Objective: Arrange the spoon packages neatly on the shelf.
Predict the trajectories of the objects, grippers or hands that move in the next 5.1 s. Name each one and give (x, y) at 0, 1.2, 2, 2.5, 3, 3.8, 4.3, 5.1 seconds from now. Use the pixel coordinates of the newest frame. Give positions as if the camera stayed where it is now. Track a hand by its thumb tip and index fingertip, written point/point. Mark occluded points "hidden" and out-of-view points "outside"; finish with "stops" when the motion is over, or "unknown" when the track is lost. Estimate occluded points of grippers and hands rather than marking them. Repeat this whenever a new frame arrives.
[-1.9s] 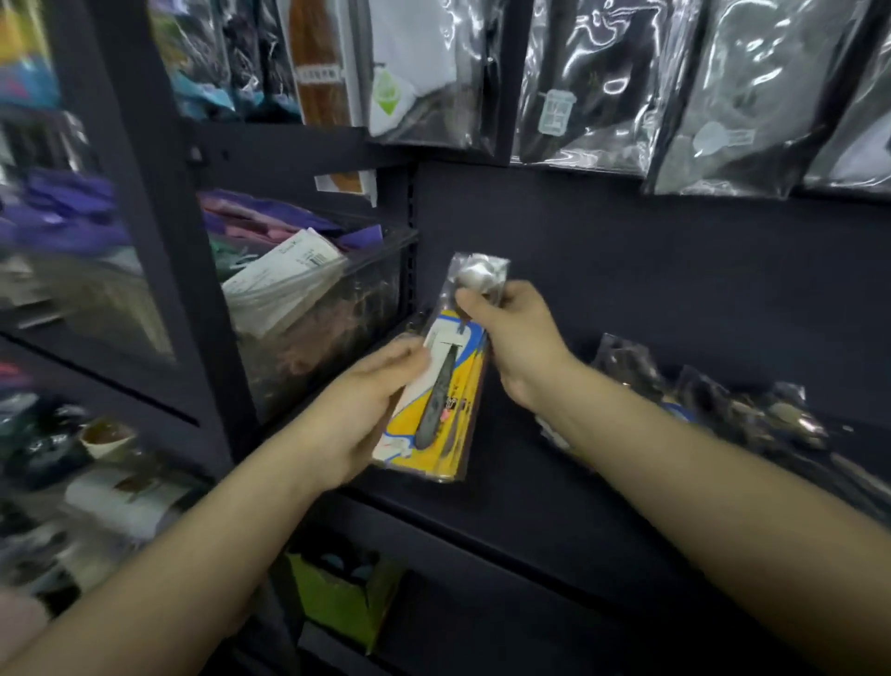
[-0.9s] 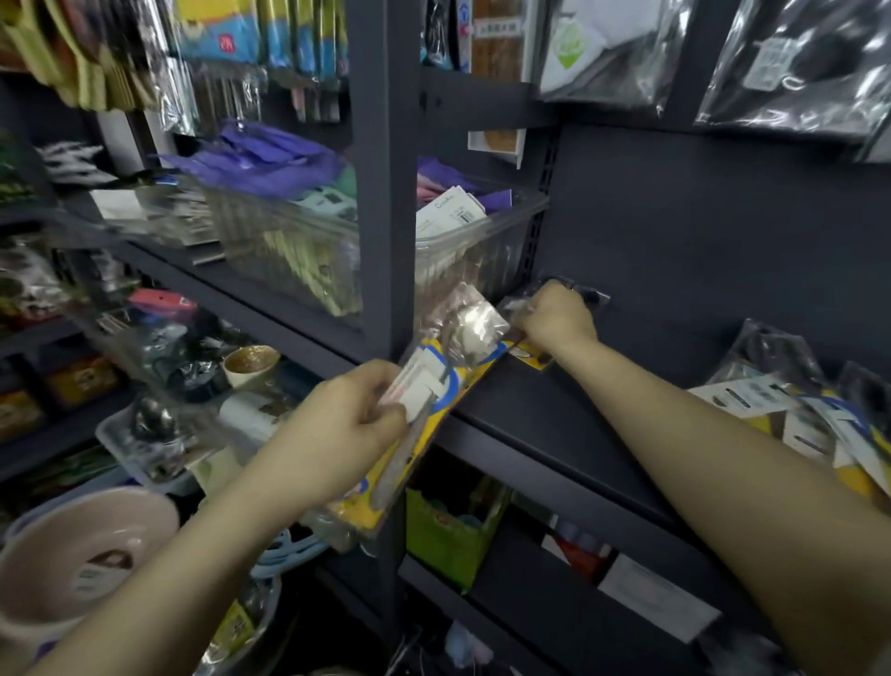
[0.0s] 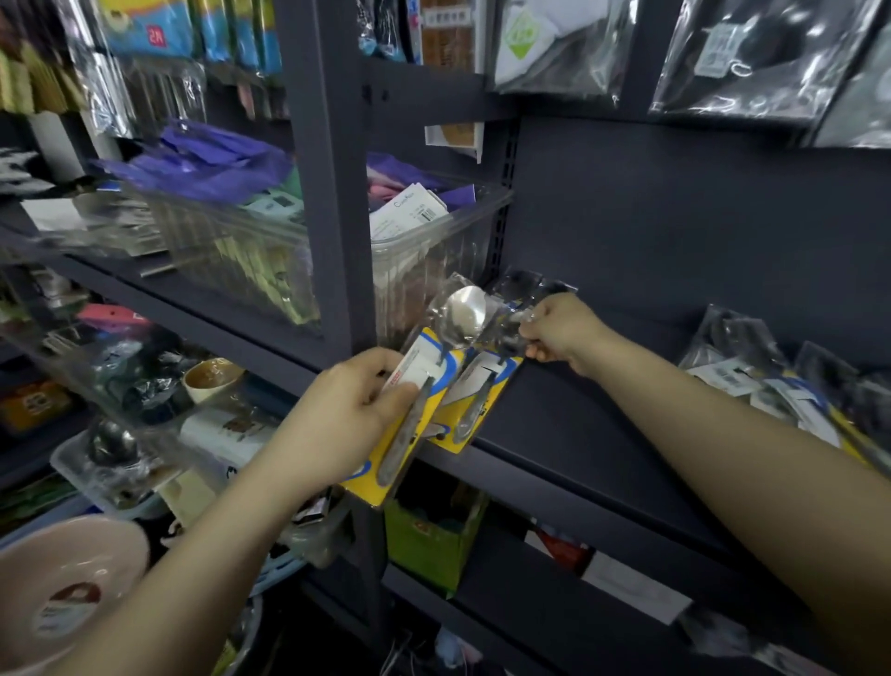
large spoon in yellow package: (418, 390) (449, 360) (440, 364) stops
large spoon in yellow package: (473, 390) (490, 377) stops
large spoon in yellow package: hidden hidden (820, 405) (726, 384) (572, 414) (539, 403) (538, 401) (534, 392)
small spoon in yellow package: hidden (561, 345) (578, 323) stops
small spoon in yellow package: hidden hidden hidden hidden (698, 373) (610, 368) (613, 344) (631, 329)
left hand: (416, 379)/(424, 388) (512, 391)/(514, 342) (734, 370)/(732, 356) (754, 395)/(760, 372) (603, 399)/(576, 365) (597, 412)/(552, 371) (584, 414)/(560, 365) (715, 386)/(710, 378)
right hand: (523, 331)/(527, 335) (595, 308)/(601, 299) (779, 387)/(807, 373) (773, 347)/(729, 348) (774, 365)/(710, 343) (625, 321)/(598, 309) (568, 387)/(576, 353) (680, 367)/(729, 371)

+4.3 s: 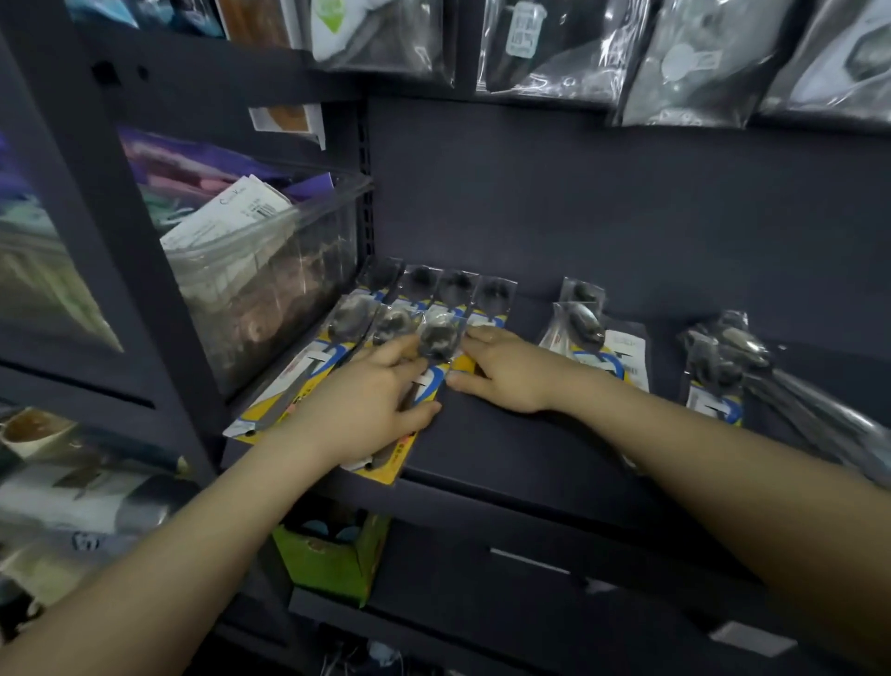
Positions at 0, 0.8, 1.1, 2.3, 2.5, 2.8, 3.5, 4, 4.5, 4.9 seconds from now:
large spoon in yellow package: hidden (610, 381) (601, 345) (491, 402) (479, 402) (470, 403) (470, 412) stops
large spoon in yellow package: hidden hidden hidden hidden hidden hidden hidden hidden (674, 347) (581, 405)
large spoon in yellow package: hidden hidden hidden hidden hidden hidden hidden hidden (650, 339) (530, 402)
small spoon in yellow package: (482, 328) (495, 311) (495, 311) (495, 311) (495, 311) (495, 311) hidden hidden hidden hidden
small spoon in yellow package: hidden hidden hidden (589, 372) (581, 386) (611, 382) (525, 332) (533, 328) hidden hidden
small spoon in yellow package: hidden hidden hidden hidden hidden hidden (591, 360) (620, 368) (579, 344) (483, 392)
small spoon in yellow package: hidden hidden hidden hidden hidden hidden (625, 366) (647, 369) (572, 340) (473, 388)
left hand: (447, 407)/(432, 356) (563, 359)/(563, 351) (592, 338)/(573, 304) (517, 439)/(518, 388) (509, 441)/(510, 388) (527, 418)/(511, 357) (541, 323)/(534, 296) (593, 385)/(578, 352) (636, 305)/(654, 328) (519, 391)/(546, 378)
right hand: (443, 377)/(453, 339) (545, 341)/(589, 338) (600, 271)/(601, 282) (534, 321)/(518, 311) (531, 334)/(515, 340) (570, 314)/(565, 315) (565, 330)/(614, 303) (595, 327)/(628, 288) (572, 263)/(598, 242) (503, 309)/(557, 292)

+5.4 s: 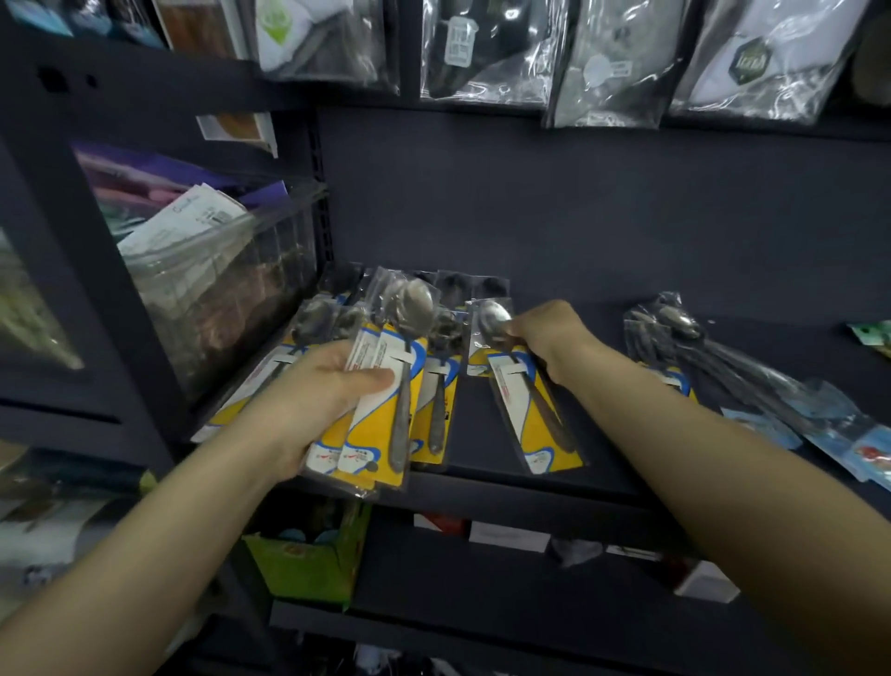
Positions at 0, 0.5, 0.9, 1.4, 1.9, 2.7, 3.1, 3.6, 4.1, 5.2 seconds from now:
large spoon in yellow package: (523, 387) (486, 387) (485, 404) stops
large spoon in yellow package: (393, 387) (412, 377) (442, 359) (475, 318) (502, 317) (541, 404) stops
large spoon in yellow package: (679, 406) (679, 406) (679, 406) (679, 406) (679, 406) (679, 406) (679, 406) (679, 406) (675, 403) (597, 405)
small spoon in yellow package: (362, 383) (382, 371) (406, 358) (554, 324) (526, 340) (537, 315) (537, 315) (537, 315) (537, 315) hidden
small spoon in yellow package: (348, 379) (373, 365) (398, 347) (460, 317) (475, 303) (464, 350) (566, 352) (589, 334) stops
left hand: (391, 375)/(413, 367) (411, 367)/(429, 354) (435, 349)/(449, 337) (457, 311)/(478, 319) (480, 302)/(496, 300) (456, 325)/(476, 335) (557, 322)/(559, 349) (564, 404)/(539, 358) (575, 422)/(565, 371) (618, 425)/(579, 411)
right hand: (503, 330)/(520, 329) (508, 333)/(512, 341) (476, 292)/(514, 325) (558, 290)/(576, 301) (533, 295)/(554, 306) (538, 336)/(557, 357) (550, 294)/(562, 307) (578, 306)/(588, 299) (619, 316)/(615, 305) (563, 326)/(570, 328)

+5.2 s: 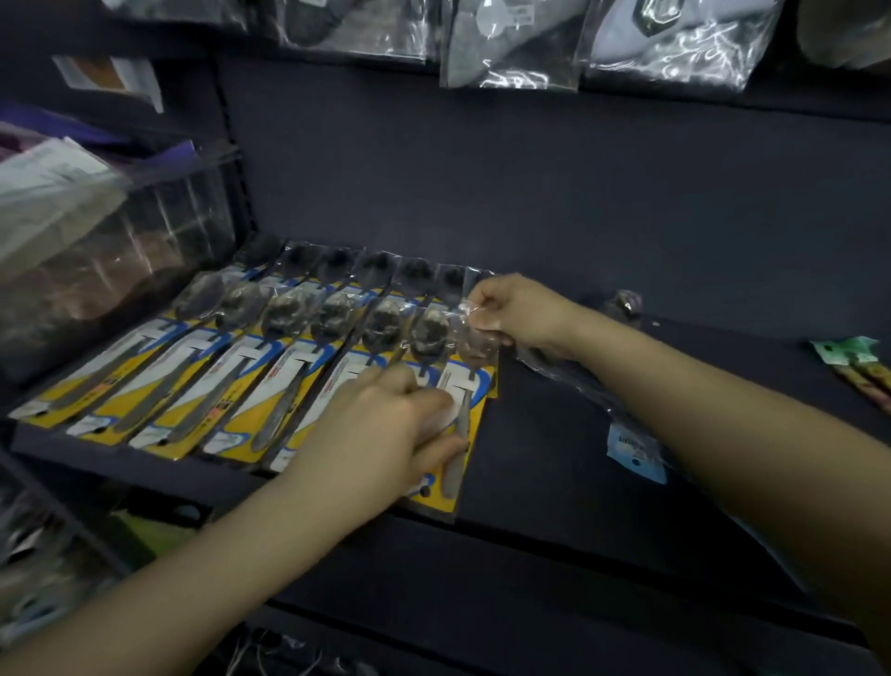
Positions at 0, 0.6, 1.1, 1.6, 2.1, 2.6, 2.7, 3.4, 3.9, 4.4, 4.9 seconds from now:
spoon in clear blue-tabbed sleeve: hidden hidden (610, 401) (626, 404) (720, 387) (618, 440) (600, 420) (441, 330) (439, 337) (478, 361) (563, 375)
long spoon in clear blue-tabbed sleeve: hidden hidden (667, 413) (671, 418) (724, 476) (642, 507) (625, 483) (448, 367) (458, 376) (497, 407) (560, 435)
spoon in clear blue-tabbed sleeve: hidden hidden hidden (653, 409) (747, 459) (689, 507) (666, 480) (593, 359) (546, 363) (676, 406) (676, 406)
spoon in clear blue-tabbed sleeve: hidden hidden hidden hidden (679, 416) (597, 452) (580, 433) (458, 319) (454, 328) (494, 351) (594, 361)
left hand: (470, 436)/(448, 415) (484, 532)/(492, 429) (483, 519)/(496, 406) (553, 464)/(554, 425) (731, 379)/(703, 330) (618, 414)/(667, 386) (603, 402)/(646, 361) (468, 289)/(480, 309) (470, 301)/(476, 315) (517, 326)/(523, 318) (579, 357)/(583, 359)
right hand: (468, 318)/(470, 321) (473, 363)/(485, 343) (540, 402)/(614, 327) (623, 389)/(629, 370) (646, 333)/(650, 346) (590, 368)/(569, 376) (578, 354)/(549, 355) (546, 264)/(547, 301) (541, 310)/(549, 313) (536, 271)/(531, 286) (647, 290)/(641, 307)

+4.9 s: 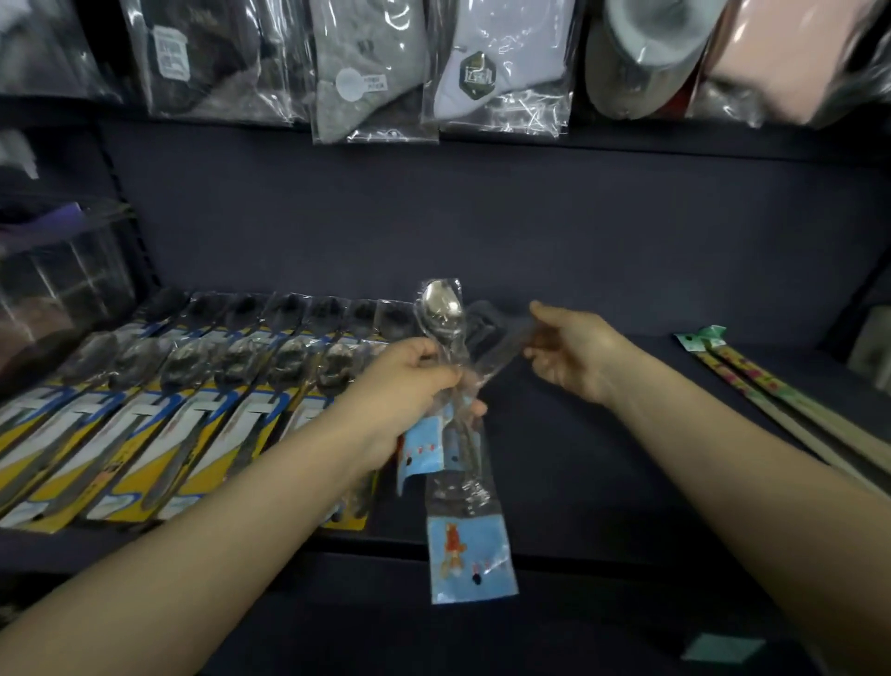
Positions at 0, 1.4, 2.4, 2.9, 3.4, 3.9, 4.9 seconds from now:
spoon in clear blue-tabbed sleeve: (443, 390) (471, 394) (500, 350) (490, 345) (448, 337) (465, 359) (458, 360)
long spoon in clear blue-tabbed sleeve: (459, 446) hidden (609, 420) stops
spoon in clear blue-tabbed sleeve: (480, 374) hidden hidden hidden hidden hidden (600, 404)
left hand: (462, 372)/(461, 373) (461, 376)/(488, 357) (480, 253)/(509, 276) (480, 268)/(479, 277) (467, 309)/(470, 315) (453, 365)/(469, 364) (465, 415)/(483, 410)
right hand: (524, 305)/(519, 321) (455, 364)/(453, 365) (503, 347)/(479, 366) (501, 375)/(480, 342) (474, 349)/(468, 358) (493, 407)/(481, 400) (501, 346)/(497, 318)

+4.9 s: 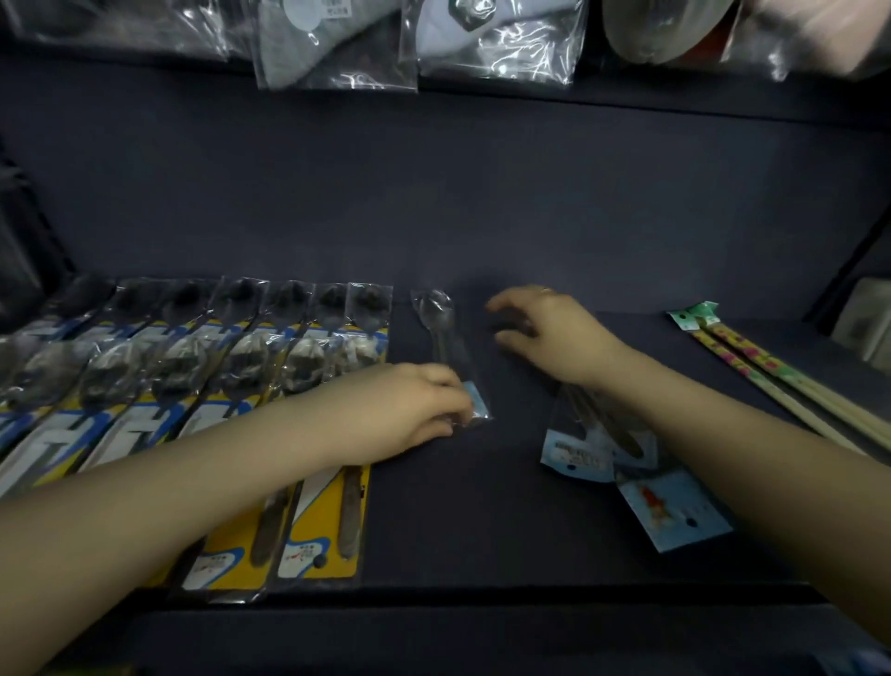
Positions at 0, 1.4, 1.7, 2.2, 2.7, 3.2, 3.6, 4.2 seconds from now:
spoon in clear blue-tabbed sleeve: (451, 355) hidden hidden hidden hidden (462, 382) (444, 358) (439, 354)
long spoon in clear blue-tabbed sleeve: (620, 439) (769, 564) (794, 515) (786, 492) (763, 451) (569, 353) (480, 355) (477, 358)
left hand: (461, 418)/(479, 410) (596, 317)/(605, 335) (574, 316)/(585, 321) (660, 397)/(660, 398) (630, 381)/(647, 389) (512, 335)/(511, 347) (450, 413)/(469, 379) (453, 420)/(462, 395)
right hand: (494, 334)/(487, 302) (628, 408)/(604, 427) (670, 523)/(677, 544) (701, 512)/(669, 418) (690, 499)/(660, 427) (571, 348)/(571, 366) (500, 352)/(491, 358) (470, 413)/(460, 353)

